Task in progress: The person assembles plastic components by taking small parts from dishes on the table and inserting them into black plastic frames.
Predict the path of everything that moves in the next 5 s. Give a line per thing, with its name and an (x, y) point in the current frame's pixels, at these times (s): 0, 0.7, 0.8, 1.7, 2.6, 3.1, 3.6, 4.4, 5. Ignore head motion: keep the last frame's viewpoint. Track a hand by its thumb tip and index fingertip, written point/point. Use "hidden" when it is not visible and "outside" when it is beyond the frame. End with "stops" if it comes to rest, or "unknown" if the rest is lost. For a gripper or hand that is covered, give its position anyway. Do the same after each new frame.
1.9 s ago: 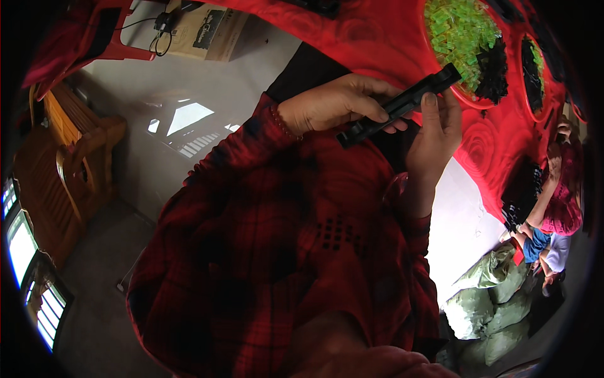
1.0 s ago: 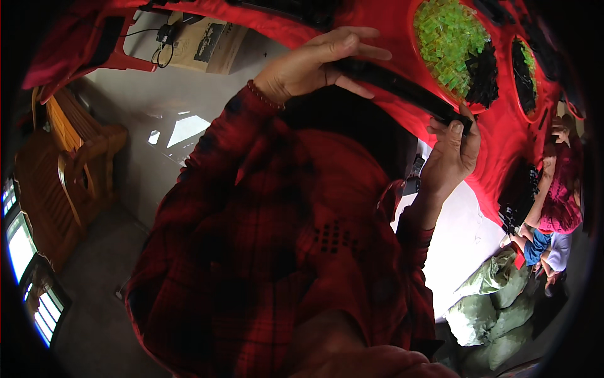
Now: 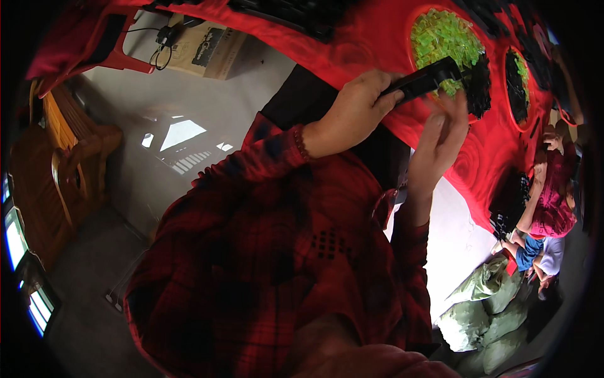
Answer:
long black plastic frame: (401, 90) (401, 118) (401, 118) (395, 118) (396, 119) (392, 118) (391, 111) (387, 101) (384, 96)
left hand: (396, 92)/(399, 79) (403, 118)/(400, 119) (403, 119)/(400, 120) (397, 119)/(390, 107) (391, 121)/(394, 115) (388, 77)/(400, 107) (365, 126)/(380, 95) (357, 95)/(374, 82) (360, 93)/(375, 82)
right hand: (431, 114)/(449, 94) (444, 119)/(458, 97) (443, 120)/(457, 98) (437, 118)/(447, 100) (440, 113)/(448, 97) (454, 111)/(452, 95) (448, 128)/(447, 115) (431, 115)/(438, 105) (444, 107)/(448, 94)

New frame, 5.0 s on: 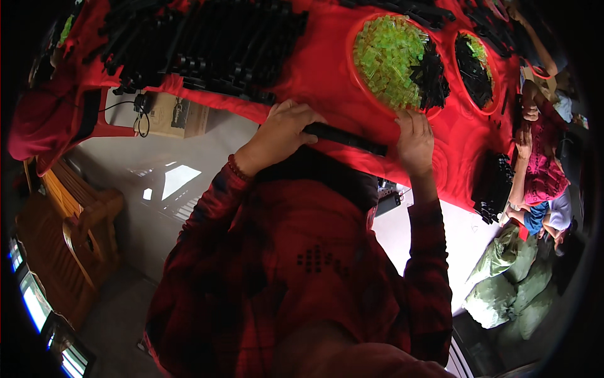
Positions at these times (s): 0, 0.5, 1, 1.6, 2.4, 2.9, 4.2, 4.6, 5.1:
long black plastic frame: (335, 135) (352, 125) (346, 127) (347, 128) (350, 128) (352, 128) (318, 121) (329, 115) (342, 124)
small translucent green vial: hidden hidden hidden (368, 130) (367, 136) (367, 136) (343, 122) (352, 112) (361, 129)
left hand: (313, 138)/(324, 125) (332, 130)/(342, 116) (329, 132)/(339, 113) (334, 136)/(343, 116) (331, 131)/(345, 129) (338, 132)/(345, 130) (319, 148)/(318, 123) (315, 129)/(331, 102) (335, 132)/(332, 116)
right hand: (398, 122)/(399, 110) (408, 74)/(408, 69) (392, 46)/(395, 43) (375, 134)/(374, 126) (373, 140)/(373, 134) (370, 141)/(371, 135) (356, 122)/(350, 117) (364, 113)/(358, 108) (369, 131)/(370, 124)

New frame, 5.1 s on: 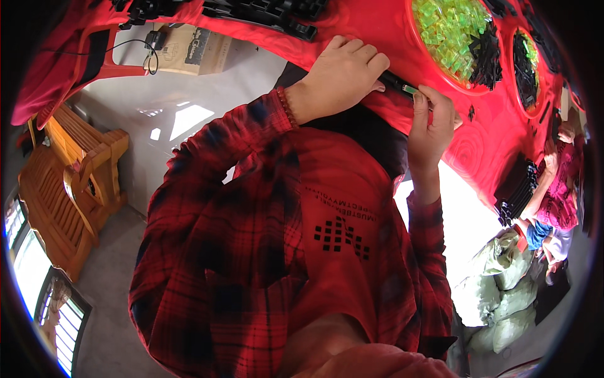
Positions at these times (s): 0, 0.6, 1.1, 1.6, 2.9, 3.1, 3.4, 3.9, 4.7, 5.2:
right hand: (419, 94)/(422, 88) (409, 89)/(412, 84) (407, 88)/(410, 84) (408, 88)/(412, 87) (407, 88)/(410, 82) (405, 87)/(408, 82) (406, 88)/(410, 84) (406, 89)/(410, 87) (457, 57)/(460, 45) (464, 77)/(461, 74)

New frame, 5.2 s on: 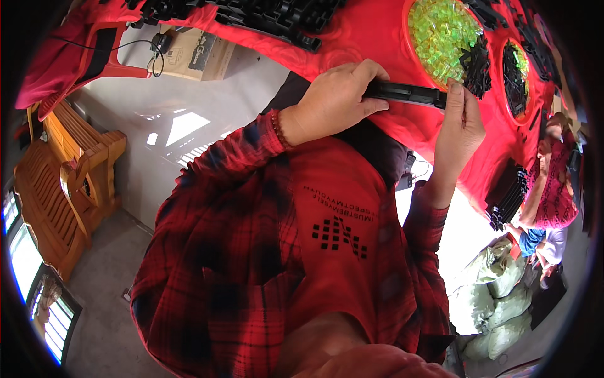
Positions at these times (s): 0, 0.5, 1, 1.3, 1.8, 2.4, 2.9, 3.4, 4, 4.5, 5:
long black plastic frame: (385, 91) (389, 94) (384, 103) (385, 90) (391, 86) (385, 79) (332, 7) outside (327, 1) stops
left hand: (381, 105)/(380, 79) (375, 110)/(379, 82) (375, 89)/(378, 97) (375, 95)/(376, 91) (381, 108)/(375, 87) (366, 97)/(365, 83) (298, 41)/(286, 22) (271, 49)/(265, 32) (327, 90)/(335, 73) (358, 118)/(363, 113) (393, 90)/(391, 84)
right hand: (454, 86)/(451, 84) (464, 91)/(453, 83) (457, 89)/(444, 81) (421, 93)/(438, 85) (383, 95)/(405, 71) (378, 89)/(400, 68) (331, 9)/outside outside outside (310, 231)/(279, 226) (276, 229)/(258, 219)

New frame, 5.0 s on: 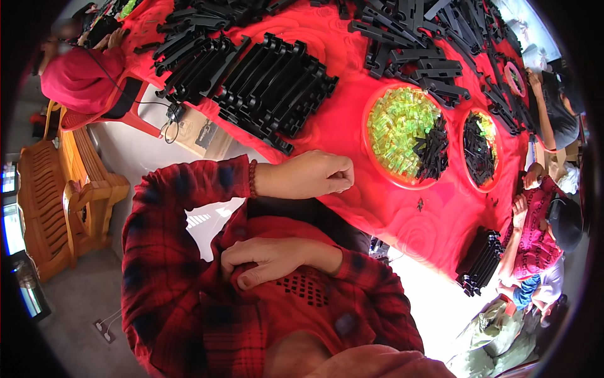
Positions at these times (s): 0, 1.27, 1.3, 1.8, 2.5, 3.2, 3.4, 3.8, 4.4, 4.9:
long black plastic frame: hidden hidden hidden (348, 115) (350, 175) (338, 183) (336, 185) (334, 191) stops
small translucent green vial: hidden hidden hidden hidden hidden hidden hidden (366, 166) (335, 186) hidden
left hand: (344, 187)/(343, 182) (358, 41)/(353, 29) (358, 42)/(352, 31) (325, 140)/(340, 150) (315, 199)/(339, 209) (320, 188)/(341, 194) (320, 189)/(339, 196) (319, 194)/(329, 200) stops
right hand: (240, 286)/(229, 278) (313, 243)/(297, 232) (318, 242)/(301, 230) (340, 196)/(332, 183) (356, 183)/(347, 177) (394, 142)/(406, 143) (391, 140)/(411, 142) (374, 160)/(379, 153) (336, 186)/(339, 183) (336, 191)/(336, 185)

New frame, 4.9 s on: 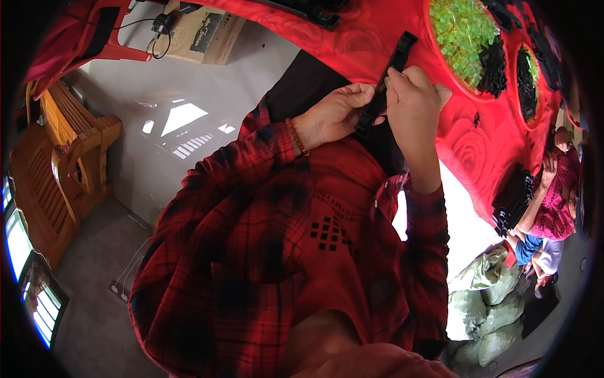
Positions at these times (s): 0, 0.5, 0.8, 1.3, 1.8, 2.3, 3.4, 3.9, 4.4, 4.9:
long black plastic frame: (387, 83) (387, 83) (387, 84) (396, 88) (400, 90) (399, 98) (394, 92) (390, 100) (392, 99) (404, 98)
left hand: (371, 89)/(379, 89) (373, 87)/(382, 91) (369, 87)/(377, 87) (373, 95)/(382, 94) (379, 97)/(391, 90) (377, 107)/(388, 96) (384, 97)/(393, 90) (386, 108)/(389, 96) (388, 112)/(390, 94) (397, 111)/(398, 99)
right hand: (392, 84)/(391, 77) (395, 79)/(394, 76) (386, 88)/(403, 77) (388, 90)/(391, 89) (399, 88)/(396, 89) (398, 94)/(397, 93) (400, 94)/(402, 78) (397, 97)/(398, 87) (393, 102)/(397, 93) (404, 98)/(405, 87)

